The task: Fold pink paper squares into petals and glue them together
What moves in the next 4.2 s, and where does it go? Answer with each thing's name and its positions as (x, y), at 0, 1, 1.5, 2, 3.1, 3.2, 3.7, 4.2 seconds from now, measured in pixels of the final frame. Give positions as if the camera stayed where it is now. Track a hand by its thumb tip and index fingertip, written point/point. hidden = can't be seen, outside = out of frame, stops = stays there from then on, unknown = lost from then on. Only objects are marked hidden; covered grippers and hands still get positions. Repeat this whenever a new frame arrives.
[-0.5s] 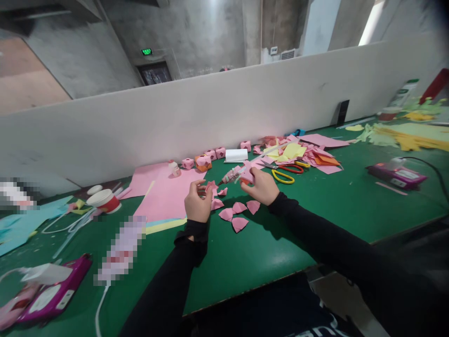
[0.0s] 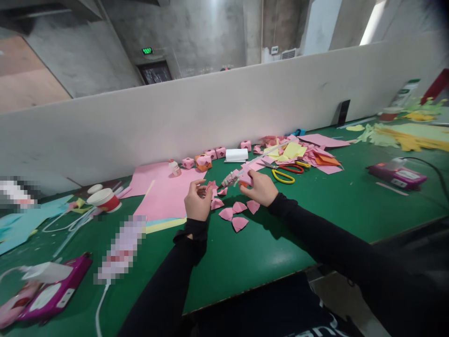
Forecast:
pink hot glue gun: (241, 175) (243, 173) (241, 175) (243, 172) (243, 173) (243, 173) (254, 176) (258, 178)
left hand: (211, 188)/(205, 182) (214, 188)/(207, 182) (212, 188)/(206, 182) (214, 188)/(207, 183) (211, 188)/(205, 181) (210, 188)/(204, 182) (216, 185)/(210, 179) (222, 187)/(217, 180)
right hand: (242, 185)/(248, 182) (242, 182)/(250, 181) (242, 184)/(248, 181) (242, 181)/(250, 179) (243, 182)/(250, 179) (243, 182)/(250, 179) (252, 182)/(260, 180) (235, 184)/(235, 188)

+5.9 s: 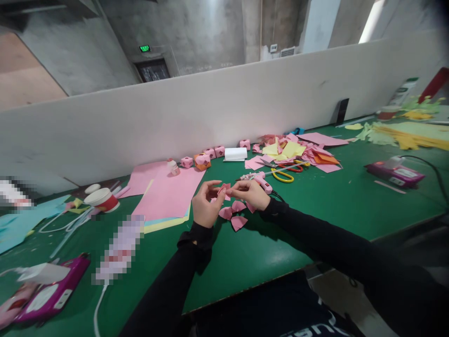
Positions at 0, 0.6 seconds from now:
left hand: (226, 190)/(221, 184) (216, 185)/(220, 182)

